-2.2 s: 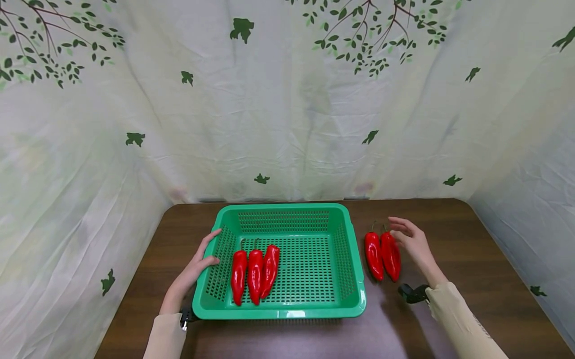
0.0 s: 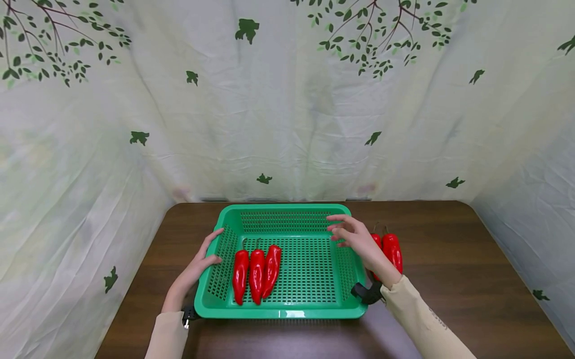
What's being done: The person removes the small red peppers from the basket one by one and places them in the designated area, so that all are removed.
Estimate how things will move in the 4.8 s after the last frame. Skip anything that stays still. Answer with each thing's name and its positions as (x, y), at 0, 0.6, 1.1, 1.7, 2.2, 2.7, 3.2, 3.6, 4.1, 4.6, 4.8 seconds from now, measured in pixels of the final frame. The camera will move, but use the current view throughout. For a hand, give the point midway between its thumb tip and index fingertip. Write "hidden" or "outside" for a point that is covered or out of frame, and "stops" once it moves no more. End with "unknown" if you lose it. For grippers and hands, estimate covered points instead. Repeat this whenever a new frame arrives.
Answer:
right hand: (321, 224) (307, 227) (295, 234) (281, 236) (272, 241) (267, 246) (263, 252) (261, 256) (262, 253) (262, 247) (263, 244)

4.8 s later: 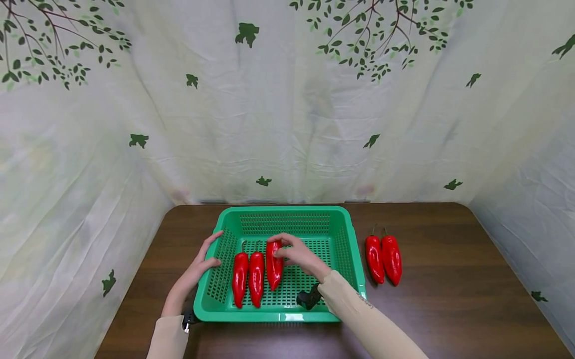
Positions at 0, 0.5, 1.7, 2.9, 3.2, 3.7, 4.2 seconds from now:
small red pepper: (274, 265) (279, 257) (297, 247) (330, 244) (339, 244) (351, 246) (360, 246)
right hand: (262, 247) (266, 240) (285, 231) (318, 228) (328, 227) (341, 230) (351, 229)

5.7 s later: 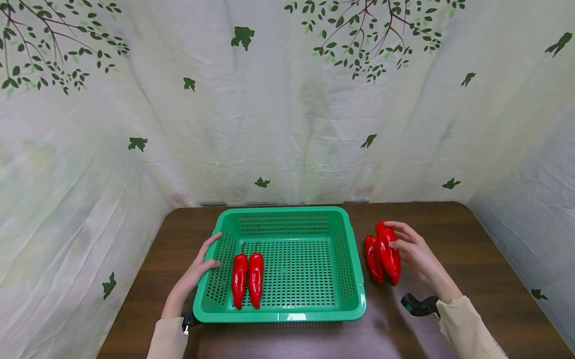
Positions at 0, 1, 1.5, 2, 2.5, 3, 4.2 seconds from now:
small red pepper: (386, 248) (407, 251) (412, 253) (414, 257) (413, 258) (412, 259) (407, 261)
right hand: (378, 232) (397, 234) (402, 235) (404, 238) stops

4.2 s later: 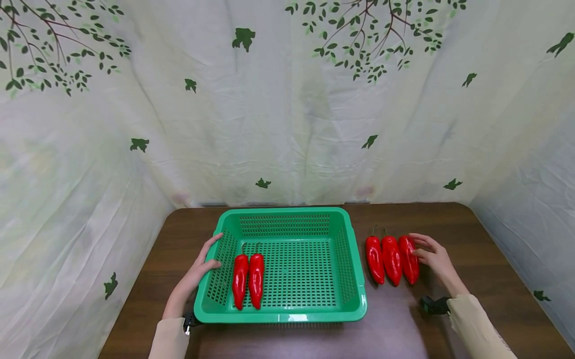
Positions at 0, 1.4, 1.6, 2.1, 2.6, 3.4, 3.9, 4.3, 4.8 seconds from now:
right hand: (404, 241) (388, 232) (383, 231) (368, 228) (355, 229) (333, 233) (317, 233) (305, 233) (290, 236)

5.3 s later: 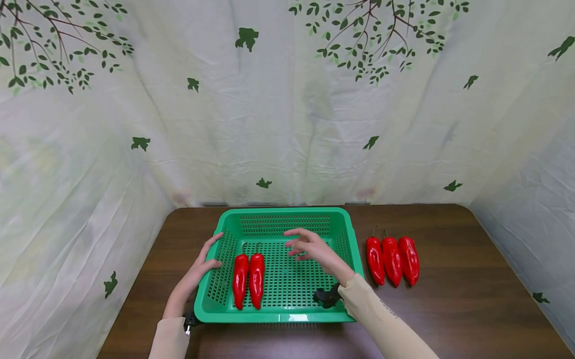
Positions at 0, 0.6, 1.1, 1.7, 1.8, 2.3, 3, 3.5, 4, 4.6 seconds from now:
small red pepper: (256, 279) (256, 279) (256, 279) (256, 279) (256, 279) (256, 280) (260, 276) (261, 273) (268, 267) (282, 259)
right hand: (280, 239) (270, 242) (261, 248) (251, 256) (250, 256) (246, 263) (249, 257) (248, 254) (255, 247) (269, 240)

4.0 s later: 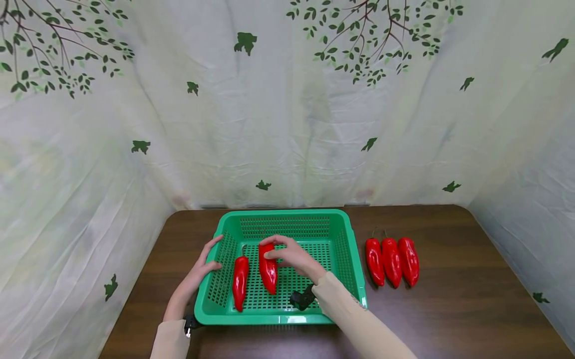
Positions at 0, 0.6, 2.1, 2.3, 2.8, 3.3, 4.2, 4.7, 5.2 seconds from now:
small red pepper: (268, 268) (282, 260) (326, 253) (328, 253) (335, 251) (349, 249) (372, 250) (383, 252) (395, 253)
right hand: (254, 249) (268, 241) (315, 235) (317, 235) (326, 232) (340, 231) (363, 232) (375, 234) (387, 233)

